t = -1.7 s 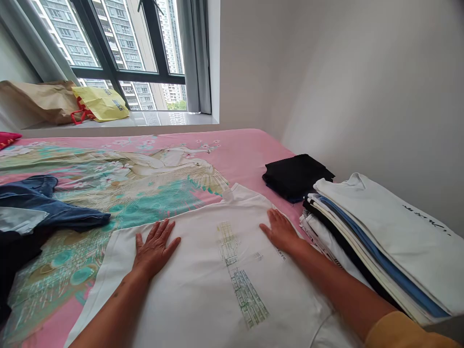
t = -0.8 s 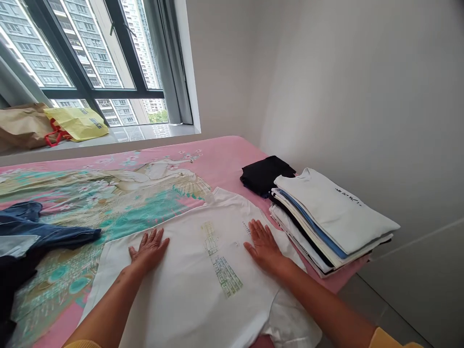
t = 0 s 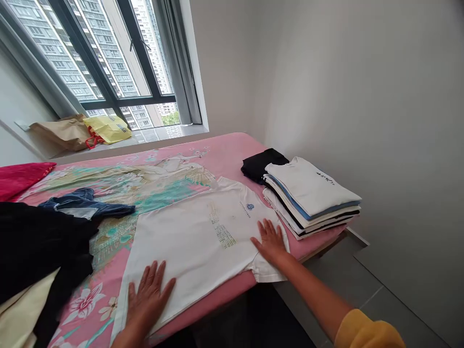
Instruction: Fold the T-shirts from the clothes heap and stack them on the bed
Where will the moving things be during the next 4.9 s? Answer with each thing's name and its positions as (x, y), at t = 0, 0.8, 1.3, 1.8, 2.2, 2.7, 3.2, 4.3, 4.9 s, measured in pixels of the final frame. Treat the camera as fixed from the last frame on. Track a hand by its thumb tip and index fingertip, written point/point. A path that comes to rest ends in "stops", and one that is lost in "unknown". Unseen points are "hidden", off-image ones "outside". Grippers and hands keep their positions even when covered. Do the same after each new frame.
white T-shirt with green print: (199, 242) (199, 242) (199, 242) (199, 242) (199, 242) (199, 242) (216, 243) (204, 226) (202, 228)
left hand: (171, 278)/(164, 261) (181, 297)/(178, 277) (181, 327)/(180, 303) (251, 280)/(262, 266) (231, 306)/(233, 281) outside outside (129, 269)/(130, 267) (134, 278)/(122, 294)
right hand: (251, 238)/(258, 222) (245, 254)/(246, 238) (297, 255)/(288, 246) (296, 251)/(279, 243) (294, 266)/(282, 250) (293, 268)/(281, 258) (290, 270)/(280, 256) (251, 201)/(253, 205) (265, 213)/(270, 218)

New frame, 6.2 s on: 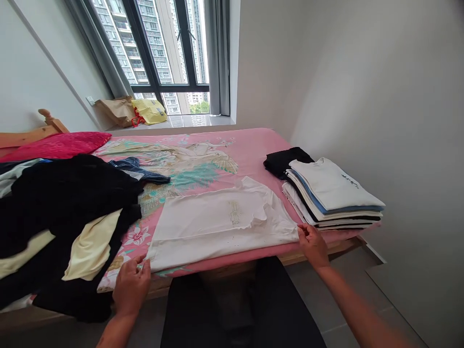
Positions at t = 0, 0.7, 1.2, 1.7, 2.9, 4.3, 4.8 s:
left hand: (154, 259)/(151, 254) (180, 268)/(174, 252) (190, 255)/(185, 240) (187, 254)/(184, 238) (251, 254)/(254, 241) (161, 251)/(156, 253) unknown
right hand: (297, 229)/(296, 227) (285, 246)/(284, 232) (259, 249)/(255, 236) (264, 249)/(262, 234) (263, 246)/(261, 232) (263, 251)/(262, 237) (300, 231)/(298, 226)

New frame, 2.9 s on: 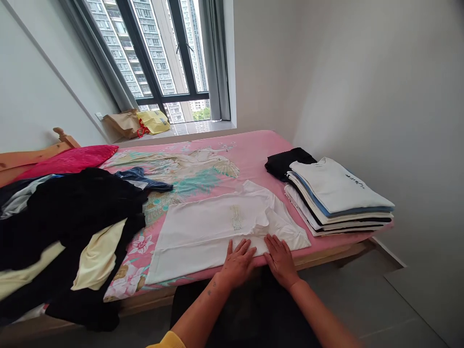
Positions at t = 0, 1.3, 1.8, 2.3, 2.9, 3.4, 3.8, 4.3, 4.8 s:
left hand: (252, 262)/(256, 248) (163, 261)/(158, 262) unknown
right hand: (266, 253)/(264, 239) (266, 258)/(264, 243) (304, 237)/(302, 231) (297, 236)/(299, 237) (296, 239)/(301, 242) (299, 236)/(299, 233) (283, 236)/(277, 234) (283, 233)/(274, 227) (274, 230)/(264, 224)

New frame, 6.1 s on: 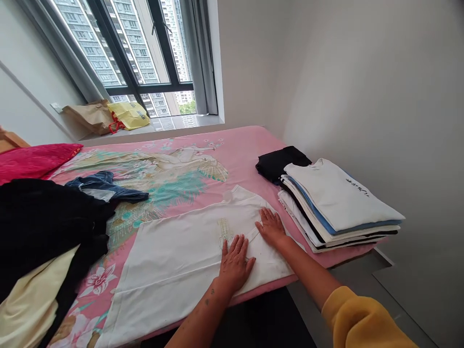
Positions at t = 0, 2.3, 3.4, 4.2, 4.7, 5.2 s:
white T-shirt with green print: (203, 256) (218, 269) (205, 265) (204, 264) (205, 267) (204, 263)
left hand: (252, 258)/(249, 239) (129, 281)/(137, 279) (240, 238)/(248, 238) (240, 238)/(247, 236) (262, 245)/(258, 221) (256, 226)/(259, 220)
right hand: (257, 222)/(261, 210) (259, 238)/(259, 233) (273, 228)/(270, 227) (278, 231)/(273, 230) (278, 232)/(275, 231) (262, 244)/(254, 230)

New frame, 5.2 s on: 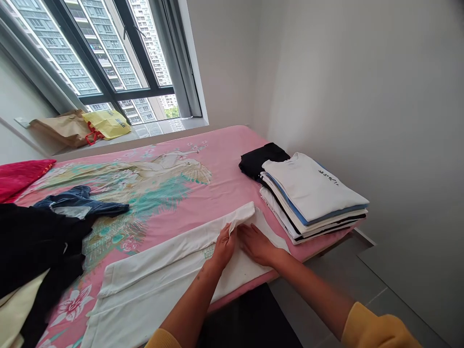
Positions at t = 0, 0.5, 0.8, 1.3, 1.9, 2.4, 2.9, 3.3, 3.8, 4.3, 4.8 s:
left hand: (235, 228)/(239, 222) (245, 247)/(248, 234) (226, 224)/(233, 220) (225, 227)/(232, 221) (227, 228)/(231, 220) (226, 230)/(232, 220) (234, 232)/(235, 219) (234, 232)/(235, 219) (223, 232)/(231, 219) (227, 250)/(231, 237) (218, 248)/(224, 252)
right hand: (242, 246)/(235, 233) (242, 229)/(241, 216) (261, 214)/(255, 211) (251, 208)/(248, 206) (256, 204)/(257, 203) (242, 220)/(240, 215) (252, 208)/(255, 210) (239, 215)/(236, 213) (247, 217)/(244, 210) stops

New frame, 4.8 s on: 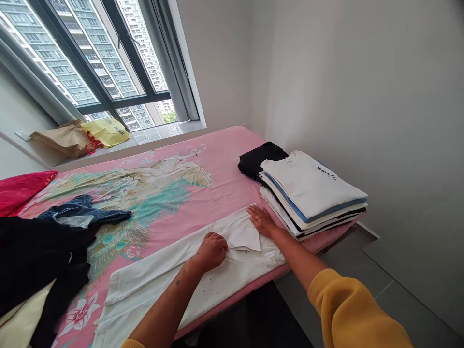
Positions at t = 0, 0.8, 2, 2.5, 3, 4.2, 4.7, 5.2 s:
white T-shirt with green print: (188, 273) (189, 270) (203, 278) (196, 283) (195, 284) (199, 287) stops
left hand: (220, 249)/(227, 253) (242, 256)/(239, 236) (103, 293)/(104, 296) (108, 290)/(114, 300) (115, 290)/(116, 299) (99, 339)/(111, 319) outside/(113, 323) outside/(115, 323)
right hand: (251, 217)/(246, 209) (246, 233)/(253, 217) (246, 231)/(250, 217) (221, 239)/(221, 231) (222, 245)/(223, 233) (139, 312)/(143, 290) (135, 306)/(139, 288) (133, 310)/(136, 294)

